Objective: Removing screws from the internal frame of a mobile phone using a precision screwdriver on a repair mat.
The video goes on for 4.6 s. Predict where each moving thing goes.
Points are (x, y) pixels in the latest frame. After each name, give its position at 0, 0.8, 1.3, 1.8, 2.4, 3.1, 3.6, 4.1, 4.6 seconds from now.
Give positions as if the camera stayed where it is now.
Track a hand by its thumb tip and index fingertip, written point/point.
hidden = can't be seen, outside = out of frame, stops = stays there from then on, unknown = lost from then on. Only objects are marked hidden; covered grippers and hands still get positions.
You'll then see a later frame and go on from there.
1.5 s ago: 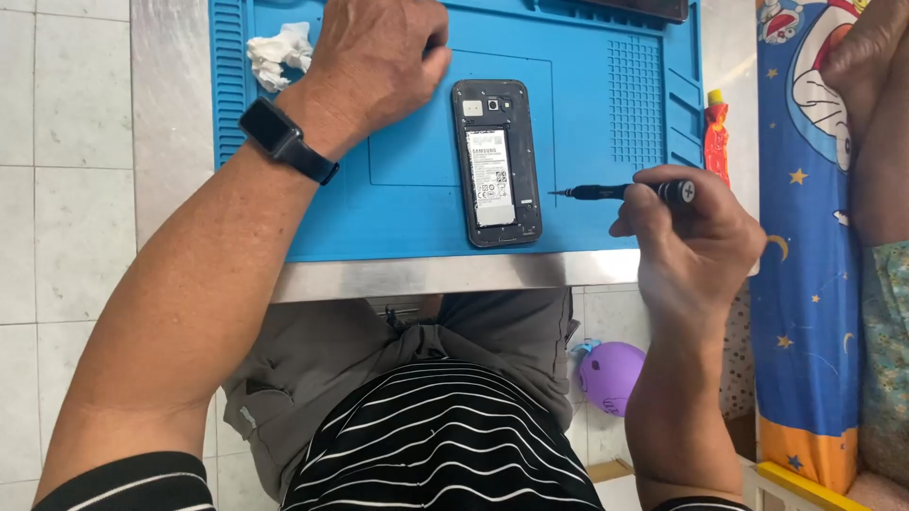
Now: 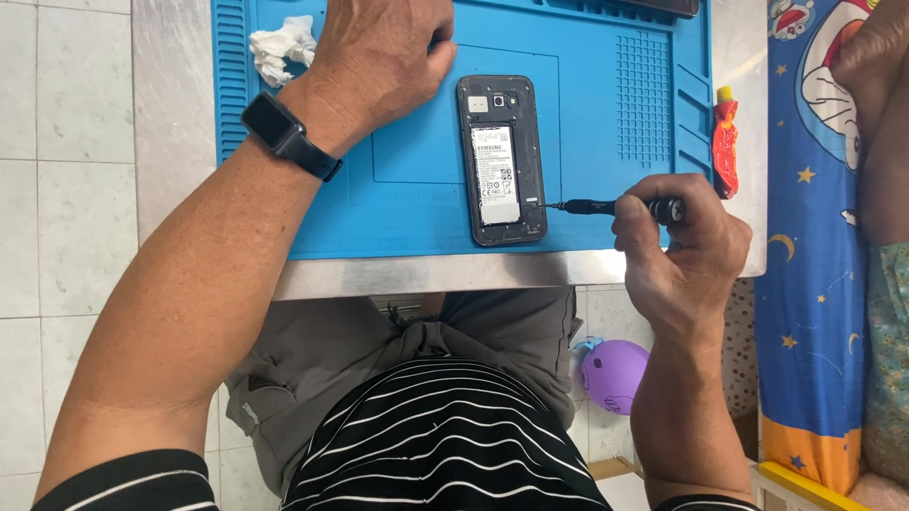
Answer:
black precision screwdriver: (616, 207) (594, 189) (592, 187) (596, 183) stops
right hand: (634, 195)/(633, 203) (587, 162)/(592, 163) (585, 192)/(561, 146) (571, 166)/(580, 143) (569, 190)/(589, 136) (588, 200)/(568, 148) (569, 191)/(578, 131) (578, 185)/(577, 139) (591, 183)/(589, 133)

